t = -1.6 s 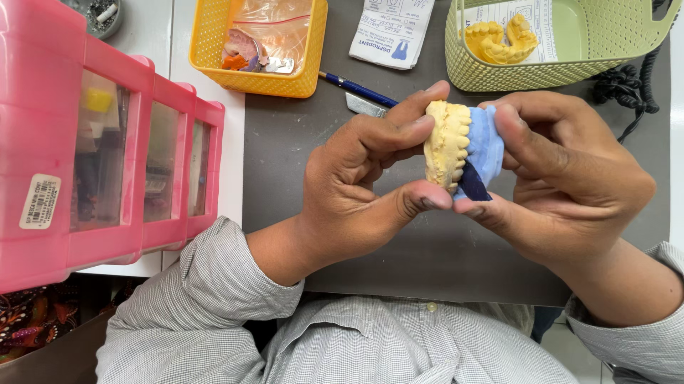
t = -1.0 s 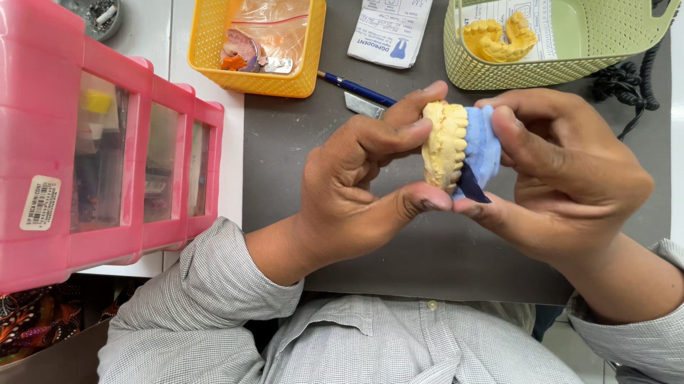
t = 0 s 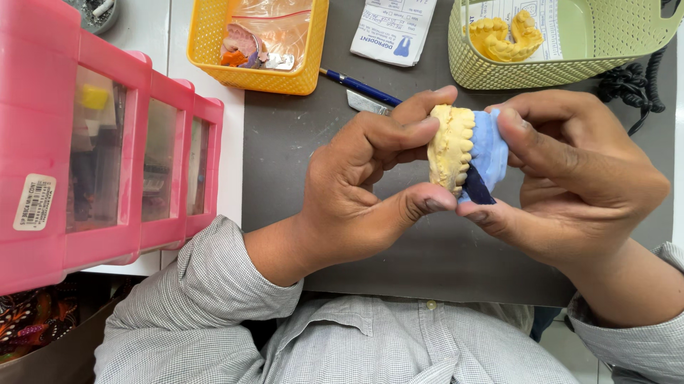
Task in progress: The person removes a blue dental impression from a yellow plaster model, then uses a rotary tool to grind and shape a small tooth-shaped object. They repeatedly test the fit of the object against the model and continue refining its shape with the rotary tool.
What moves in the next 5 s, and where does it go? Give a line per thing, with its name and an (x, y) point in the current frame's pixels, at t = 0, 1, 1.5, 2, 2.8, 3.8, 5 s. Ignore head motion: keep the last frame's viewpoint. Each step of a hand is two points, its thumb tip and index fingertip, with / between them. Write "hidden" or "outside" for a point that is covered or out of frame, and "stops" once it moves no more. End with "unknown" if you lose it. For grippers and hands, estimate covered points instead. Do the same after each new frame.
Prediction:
yellow plaster dental model: (450, 148) (398, 100) (376, 135) (410, 202) (408, 218) (360, 164) (349, 142)
blue dental arch cast: (487, 151) (491, 115) (401, 190) (423, 155) stops
blue and red articulating paper: (477, 186) (450, 135) (460, 140) (469, 145) stops
small ivory tooth crown: hidden hidden (360, 114) (419, 175) (430, 181) (472, 141) (461, 197)
left hand: (441, 204)/(425, 142) (368, 79)/(394, 59) (333, 82)/(404, 92) (411, 151)/(424, 179) (426, 158)/(426, 180) (373, 105)/(361, 110) (449, 203)/(446, 195)
right hand: (462, 205)/(503, 120) (512, 142)/(488, 83) (405, 203)/(405, 152) (413, 195)/(438, 167) (415, 183)/(437, 168) (474, 151)/(491, 138) (455, 207)/(479, 190)

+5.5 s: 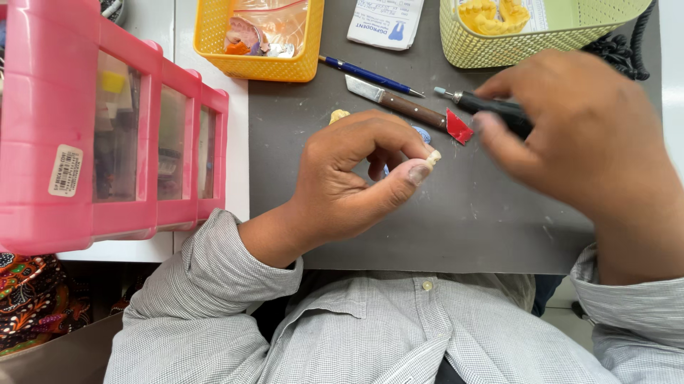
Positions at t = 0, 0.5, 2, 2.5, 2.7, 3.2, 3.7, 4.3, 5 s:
small ivory tooth crown: (433, 158) (402, 124) (418, 141) (417, 148) (417, 149) (416, 148) (416, 148) stops
black rotary tool with blue tip: (508, 113) (530, 70) (478, 140) (472, 147) (470, 149) stops
left hand: (420, 170)/(416, 163) (385, 128)/(396, 132) (403, 149)/(407, 153) (403, 153)/(404, 160) stops
right hand: (485, 118)/(496, 94) (542, 87)/(513, 80) (433, 150)/(488, 140) (431, 154)/(483, 141) (432, 154)/(481, 143) (427, 159)/(473, 141) (426, 156)/(475, 139) (428, 162)/(480, 144) (432, 161)/(482, 140)

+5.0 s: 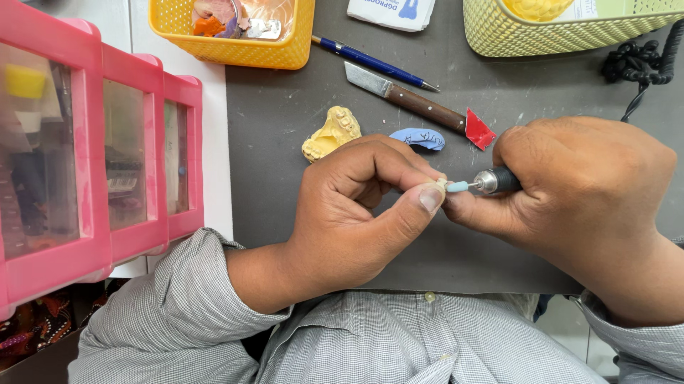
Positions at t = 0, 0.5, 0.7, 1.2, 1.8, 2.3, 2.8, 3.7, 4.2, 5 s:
small ivory tooth crown: (441, 183) (440, 183) (441, 184) (440, 183) (440, 186) (442, 186) (440, 187) (449, 190) (449, 194) (446, 197)
black rotary tool with blue tip: (499, 180) (497, 181) (498, 181) (498, 182) (496, 183) (498, 185) (496, 186) (515, 186) (507, 192) (506, 190)
left hand: (429, 197)/(423, 199) (428, 194)/(421, 198) (428, 194)/(421, 198) (429, 193)/(422, 199) (427, 194)/(419, 203) (429, 193)/(421, 202) (428, 194)/(420, 200) (426, 191)/(434, 206) (429, 194)/(435, 209) (427, 196)/(435, 213)

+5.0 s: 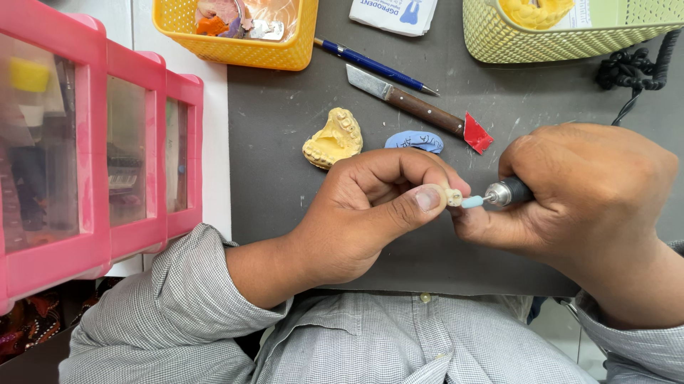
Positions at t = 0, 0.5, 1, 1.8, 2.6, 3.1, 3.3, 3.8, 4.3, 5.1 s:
left hand: (434, 195)/(441, 213) (436, 198)/(438, 208) (437, 198)/(438, 208) (436, 196)/(436, 203) (435, 194)/(437, 201) (435, 194)/(436, 201) (435, 194)/(435, 204) (436, 196)/(437, 205) (434, 197)/(435, 204) (434, 194)/(436, 199)

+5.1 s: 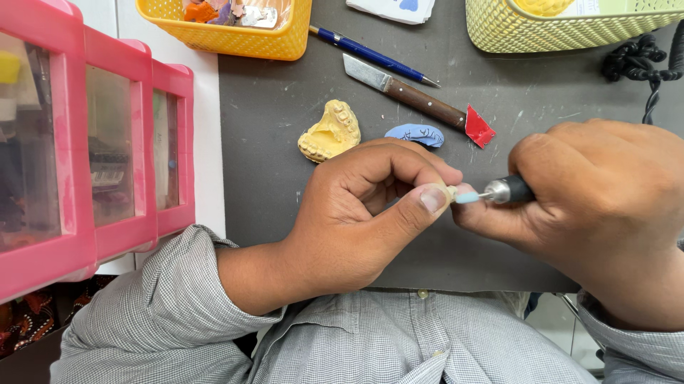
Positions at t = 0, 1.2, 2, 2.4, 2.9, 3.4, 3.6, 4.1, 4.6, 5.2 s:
small ivory tooth crown: (450, 193) (451, 193) (452, 194) (451, 195) (452, 203) (452, 205) (451, 207) (451, 206) (445, 207) (442, 204)
left hand: (436, 196)/(438, 200) (436, 201)/(435, 201) (438, 201)/(437, 202) (433, 199)/(436, 203) (434, 200)/(438, 213) (431, 202)/(438, 212) (431, 203)/(437, 213) (432, 198)/(441, 215) (429, 198)/(436, 215) (428, 200)/(425, 209)
right hand: (462, 191)/(537, 182) (469, 185)/(537, 185) (467, 187)/(534, 185) (464, 199)/(535, 179) (455, 209)/(529, 185) (449, 210)/(525, 183) (451, 213)/(527, 183) (454, 210)/(528, 186) (457, 213)/(528, 191) (455, 214)/(534, 196)

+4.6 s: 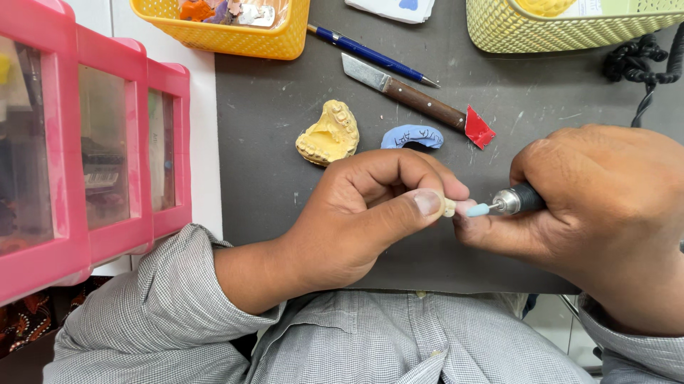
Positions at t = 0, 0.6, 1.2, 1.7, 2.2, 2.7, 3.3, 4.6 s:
black rotary tool with blue tip: (518, 199) (506, 197) (504, 192) (502, 198) (507, 199) stops

